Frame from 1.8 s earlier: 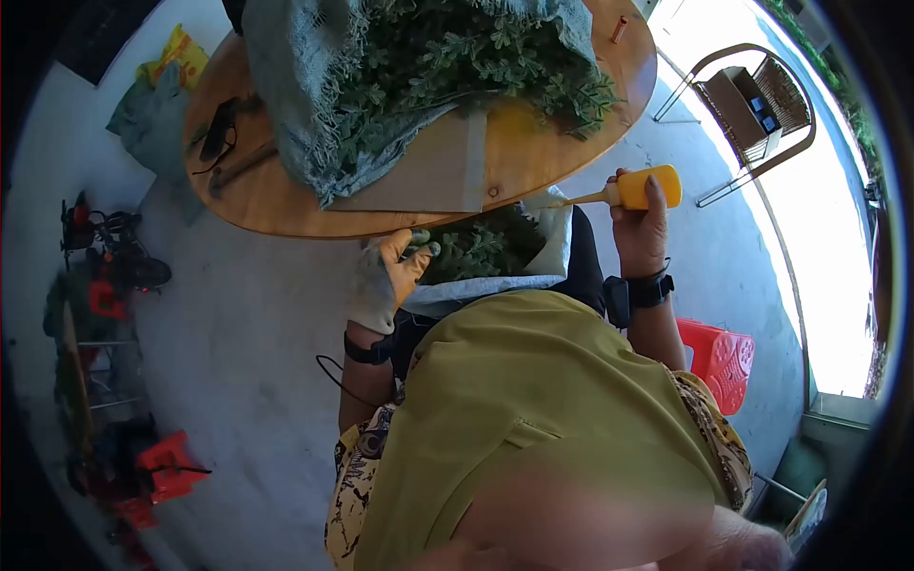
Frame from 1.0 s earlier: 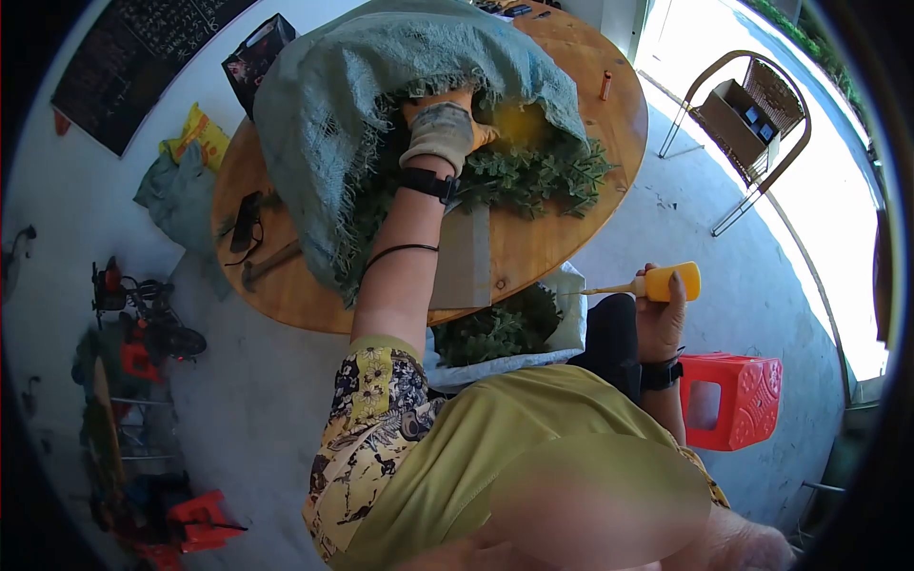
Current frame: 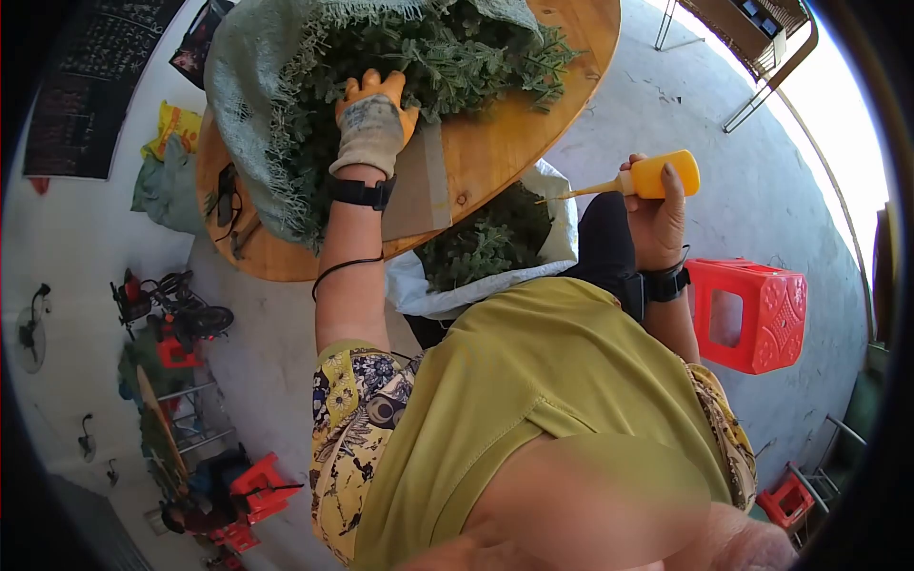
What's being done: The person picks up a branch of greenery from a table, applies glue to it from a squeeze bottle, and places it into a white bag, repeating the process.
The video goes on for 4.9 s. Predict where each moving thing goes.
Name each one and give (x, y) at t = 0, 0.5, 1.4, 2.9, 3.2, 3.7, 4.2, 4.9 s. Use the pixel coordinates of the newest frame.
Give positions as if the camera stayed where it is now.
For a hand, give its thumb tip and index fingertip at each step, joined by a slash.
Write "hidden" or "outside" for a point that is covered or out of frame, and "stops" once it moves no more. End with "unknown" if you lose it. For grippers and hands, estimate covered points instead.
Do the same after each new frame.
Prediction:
yellow glue squeeze bottle: (661, 176) (658, 174) (663, 172) (651, 175) (656, 177) (659, 175) (649, 176) (637, 167)
green fir sprig: hidden hidden hidden hidden hidden hidden (388, 161) (392, 195)
bunch of fir branches: (407, 69) (405, 65) (403, 105) (378, 126) (388, 109) (382, 112) (360, 156) (360, 156)
left hand: (404, 112)/(395, 86) (426, 103)/(398, 83) (439, 162)/(431, 140) (419, 177)/(360, 147) (436, 158)/(415, 123) (423, 140)/(407, 111) (379, 166)/(361, 168) (376, 214)/(379, 202)
right hand: (669, 166)/(642, 159) (665, 163)/(639, 158) (669, 162)/(645, 157) (658, 163)/(631, 160) (661, 166)/(635, 163) (665, 164)/(641, 160) (655, 165)/(630, 161) (644, 155)/(620, 151)

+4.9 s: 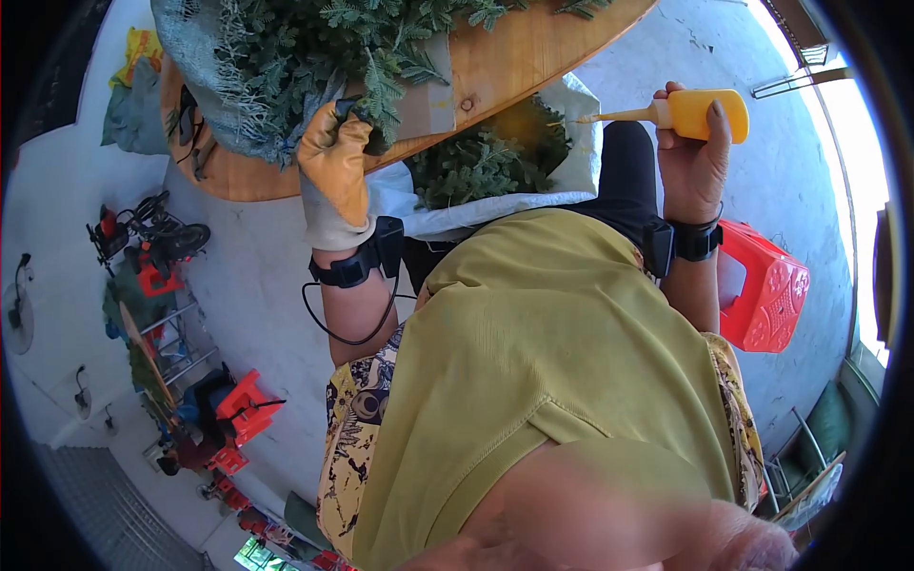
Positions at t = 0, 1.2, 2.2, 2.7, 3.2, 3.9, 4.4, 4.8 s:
yellow glue squeeze bottle: (704, 114) (635, 86) (651, 87) (661, 91) (646, 93) (661, 91) stops
green fir sprig: (378, 94) (475, 164) (479, 166) (476, 169) (479, 169) (480, 162) hidden hidden
green fir sprig: hidden hidden hidden hidden hidden hidden (374, 47) (381, 110)
left hand: (356, 119)/(361, 103) (443, 149)/(458, 150) (443, 163)/(460, 155) (438, 162)/(453, 153) (448, 163)/(459, 163) (428, 156)/(431, 161) (373, 75)/(358, 72) (347, 146)/(344, 127)
right hand: (717, 105)/(685, 89) (650, 76)/(596, 64) (662, 77)/(618, 67) (670, 82)/(637, 69) (653, 82)/(612, 74) (670, 82)/(637, 73) (670, 80)/(641, 72) (666, 75)/(635, 65)

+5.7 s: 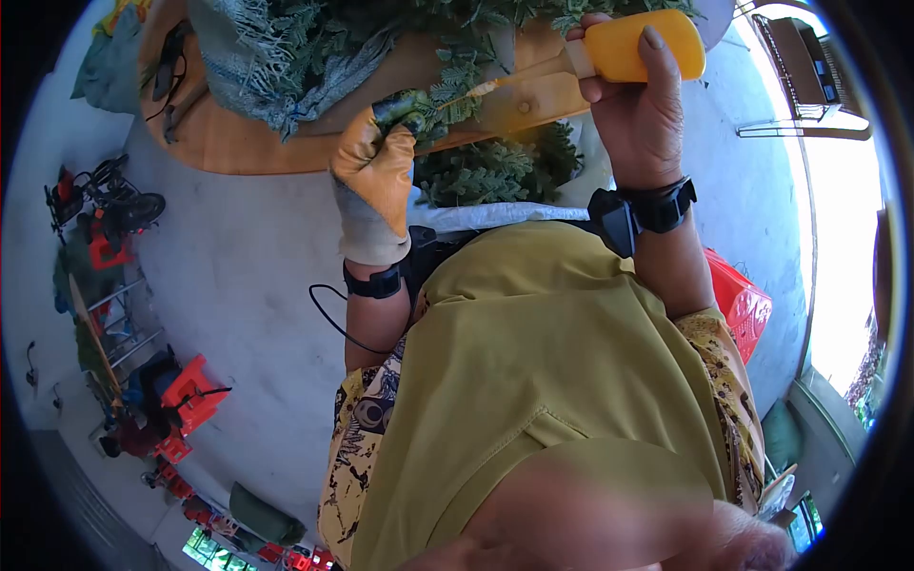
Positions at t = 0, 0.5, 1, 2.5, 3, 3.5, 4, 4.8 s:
yellow glue squeeze bottle: (640, 47) (634, 43) (637, 32) (632, 30) (668, 56) (684, 71) (686, 77) (719, 136)
green fir sprig: (451, 97) (449, 98) (445, 97) (416, 99) (374, 87) (390, 93) (480, 180) hidden
left hand: (401, 126)/(414, 109) (401, 131)/(411, 109) (395, 133)/(408, 115) (358, 116)/(367, 97) (327, 110)/(315, 84) (308, 109)/(287, 88) (367, 132)/(361, 109) (432, 189)/(424, 179)
right hand: (654, 34)/(613, 17) (643, 30)/(609, 16) (643, 20)/(606, 7) (635, 14)/(600, 1) (677, 41)/(645, 25) (694, 59)/(665, 42) (698, 64)/(668, 43) (731, 135)/(709, 109)

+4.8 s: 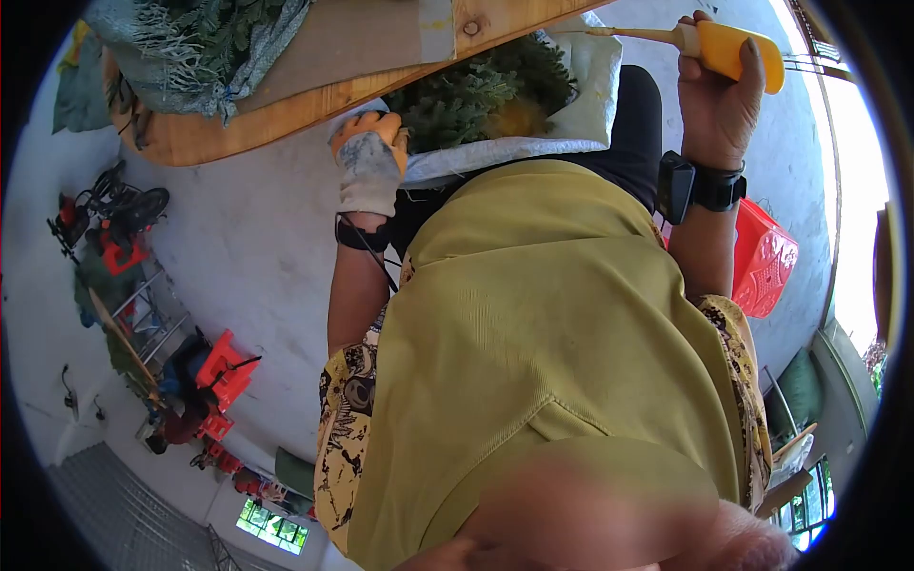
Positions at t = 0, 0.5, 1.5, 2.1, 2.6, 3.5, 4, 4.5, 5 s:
yellow glue squeeze bottle: (735, 54) (723, 67) (716, 69) (712, 72) (713, 75) (697, 59) (690, 62) (679, 60) (680, 60)
green fir sprig: hidden (412, 121) (423, 115) (452, 108) hidden hidden hidden hidden hidden
green fir sprig: hidden hidden hidden hidden (469, 96) (480, 96) (505, 105) (507, 107) (503, 113)
left hand: (405, 136)/(394, 127) (378, 132)/(393, 125) (416, 136)/(418, 106) (430, 96)/(432, 91) (431, 107)/(447, 90) (440, 120)/(436, 120) (464, 124)/(464, 117) (472, 130)/(472, 119) (467, 134)/(473, 118)
right hand: (751, 54)/(720, 23) (736, 62)/(710, 36) (728, 62)/(701, 41) (724, 65)/(698, 43) (724, 68)/(697, 49) (711, 55)/(669, 29) (708, 54)/(657, 34) (690, 53)/(643, 35) (692, 51)/(648, 35)

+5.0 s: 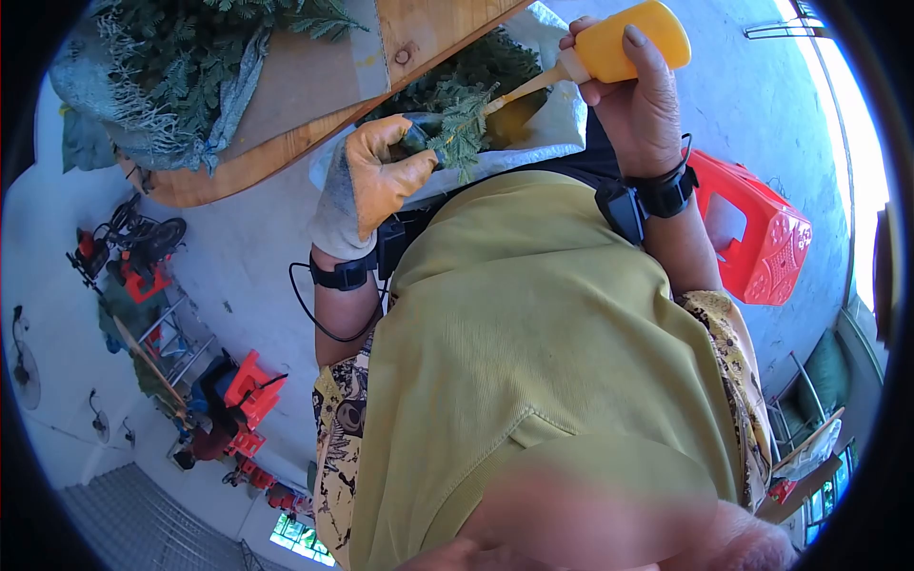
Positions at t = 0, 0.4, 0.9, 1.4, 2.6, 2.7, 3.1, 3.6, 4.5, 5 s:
yellow glue squeeze bottle: (628, 43) (636, 43) (631, 44) (636, 43) (635, 45) (636, 45) (641, 44) (654, 43) outside outside
green fir sprig: (457, 133) (460, 132) (463, 135) (460, 137) (464, 140) (465, 139) (462, 139) (438, 121) hidden hidden
left hand: (425, 159)/(430, 142) (422, 159)/(432, 148) (430, 152)/(430, 149) (430, 156)/(426, 156) (436, 159)/(428, 152) (436, 157)/(428, 152) (429, 153)/(424, 157) (321, 74)/(305, 64) (312, 101)/(301, 95) (317, 54)/(303, 59)
right hand: (638, 30)/(590, 22) (642, 30)/(597, 20) (637, 33)/(596, 25) (642, 34)/(604, 24) (639, 34)/(604, 25) (642, 33)/(607, 24) (648, 34)/(613, 24) (657, 29)/(630, 24) outside outside

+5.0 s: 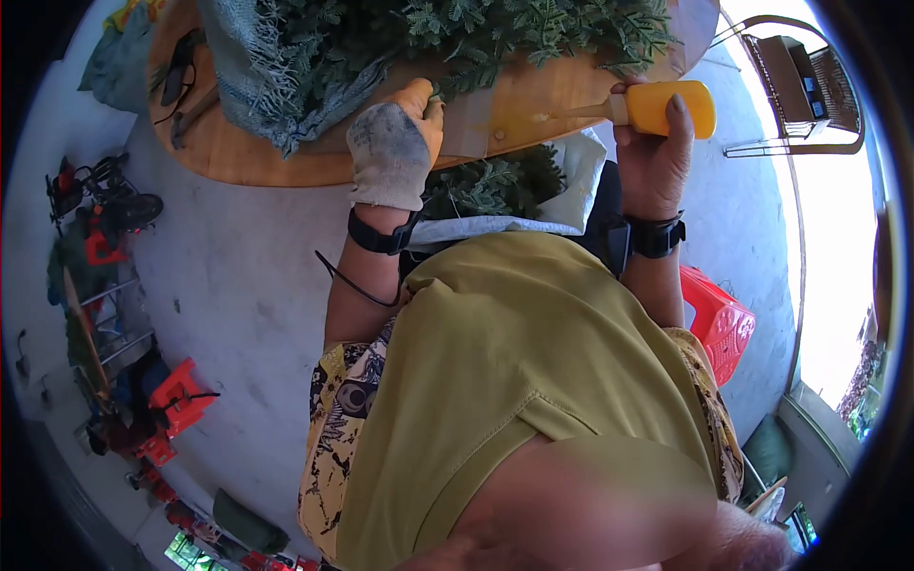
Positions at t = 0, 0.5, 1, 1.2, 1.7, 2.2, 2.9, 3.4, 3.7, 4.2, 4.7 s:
yellow glue squeeze bottle: (667, 108) (682, 132) (696, 146) (699, 145) (699, 124) (674, 115) (631, 82) (636, 88) (652, 97) (667, 115) (694, 141)
green fir sprig: (466, 71) (466, 71) (466, 71) (466, 71) (480, 101) (458, 104) (471, 122) (478, 122) (485, 122) (492, 121) (511, 176)
brown cardboard sheet: (446, 120) (423, 106) (442, 113) (454, 109) stops
left hand: (443, 101)/(427, 99) (453, 162)/(434, 149) (516, 166)/(485, 148) (497, 118)/(461, 110) (451, 134)/(439, 134) (459, 140)/(427, 136) (442, 140)/(430, 140) (448, 140)/(434, 139) (446, 144)/(436, 141) (446, 146)/(436, 144) (461, 177)/(443, 172)
right hand: (678, 98)/(650, 82) (692, 126)/(666, 106) (709, 138)/(682, 117) (711, 135)/(683, 116) (714, 116)/(679, 92) (686, 105)/(655, 86) (633, 76)/(605, 61) (637, 81)/(614, 67) (659, 85)/(624, 68) (674, 106)/(651, 90) (705, 132)/(677, 114)

